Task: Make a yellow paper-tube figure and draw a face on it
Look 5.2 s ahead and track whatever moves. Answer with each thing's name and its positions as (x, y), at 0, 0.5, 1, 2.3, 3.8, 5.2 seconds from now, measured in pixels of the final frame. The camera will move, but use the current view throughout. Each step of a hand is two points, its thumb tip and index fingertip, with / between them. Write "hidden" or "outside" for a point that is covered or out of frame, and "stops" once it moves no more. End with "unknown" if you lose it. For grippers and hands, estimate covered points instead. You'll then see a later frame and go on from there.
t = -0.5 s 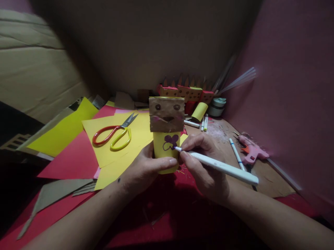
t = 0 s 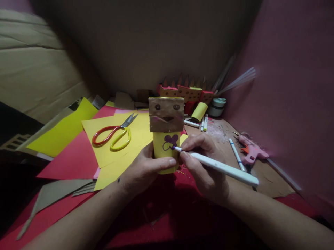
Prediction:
white marker with purple tip: (216, 165) (215, 164) (216, 165) (216, 165) (215, 165) (213, 173)

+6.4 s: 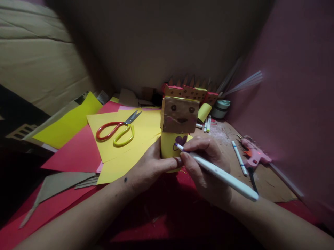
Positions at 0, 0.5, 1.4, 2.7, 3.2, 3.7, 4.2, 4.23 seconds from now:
white marker with purple tip: (217, 171) (216, 172) (217, 172) (216, 169) (215, 169) (216, 170) (224, 166) (224, 166)
right hand: (182, 155)/(185, 154) (180, 157)/(184, 154) (182, 159)/(185, 161) (183, 153)/(186, 154) (181, 157)/(184, 158) (182, 157)/(186, 160) (189, 155)/(192, 154) (188, 155)/(192, 153)

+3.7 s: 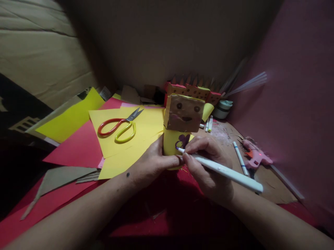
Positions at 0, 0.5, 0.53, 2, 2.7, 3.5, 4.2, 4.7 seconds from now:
white marker with purple tip: (220, 169) (228, 164) (228, 164) (221, 169) (219, 168) stops
right hand: (184, 155)/(189, 157) (191, 153)/(195, 152) (191, 152)/(195, 151) (186, 156)/(190, 157) (183, 156)/(188, 156) stops

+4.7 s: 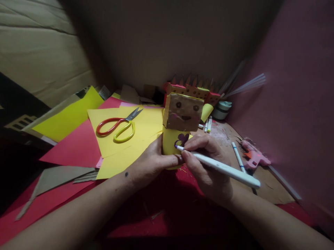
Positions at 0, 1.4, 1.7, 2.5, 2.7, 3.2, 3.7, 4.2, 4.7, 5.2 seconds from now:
left hand: (191, 158)/(188, 146) (192, 158)/(188, 148) (191, 159)/(190, 147) (192, 159)/(190, 143) (189, 157)/(187, 144) (187, 155)/(183, 141) (186, 154)/(182, 141) (187, 154)/(183, 141) (185, 155)/(182, 140) (185, 156)/(183, 141)
right hand: (182, 154)/(187, 155) (182, 152)/(186, 154) (183, 152)/(187, 152) (184, 151)/(188, 153) (188, 149)/(191, 150) (188, 152)/(191, 147) (185, 150)/(190, 144) (184, 150)/(190, 147) (181, 150)/(188, 146) (181, 152)/(188, 148)

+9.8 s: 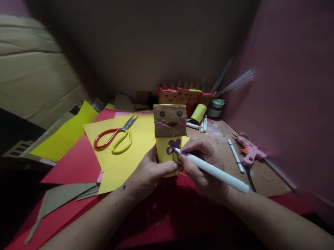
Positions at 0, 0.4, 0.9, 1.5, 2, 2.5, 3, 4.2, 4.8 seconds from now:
yellow paper-tube figure with cardboard face: (170, 139) (170, 139) (170, 139) (170, 139) (170, 139) (171, 139) (171, 140) (167, 139) (161, 137)
white marker with purple tip: (211, 169) (210, 171) (209, 171) (211, 170) (211, 171) (210, 171) (210, 173) (217, 172) (217, 167)
right hand: (179, 159)/(184, 156) (178, 162)/(182, 160) (177, 163)/(181, 160) (179, 159)/(185, 156) (179, 161)/(183, 158) (178, 161)/(182, 158) (178, 163)/(182, 160) (181, 164)/(187, 162) (185, 152)/(192, 148)

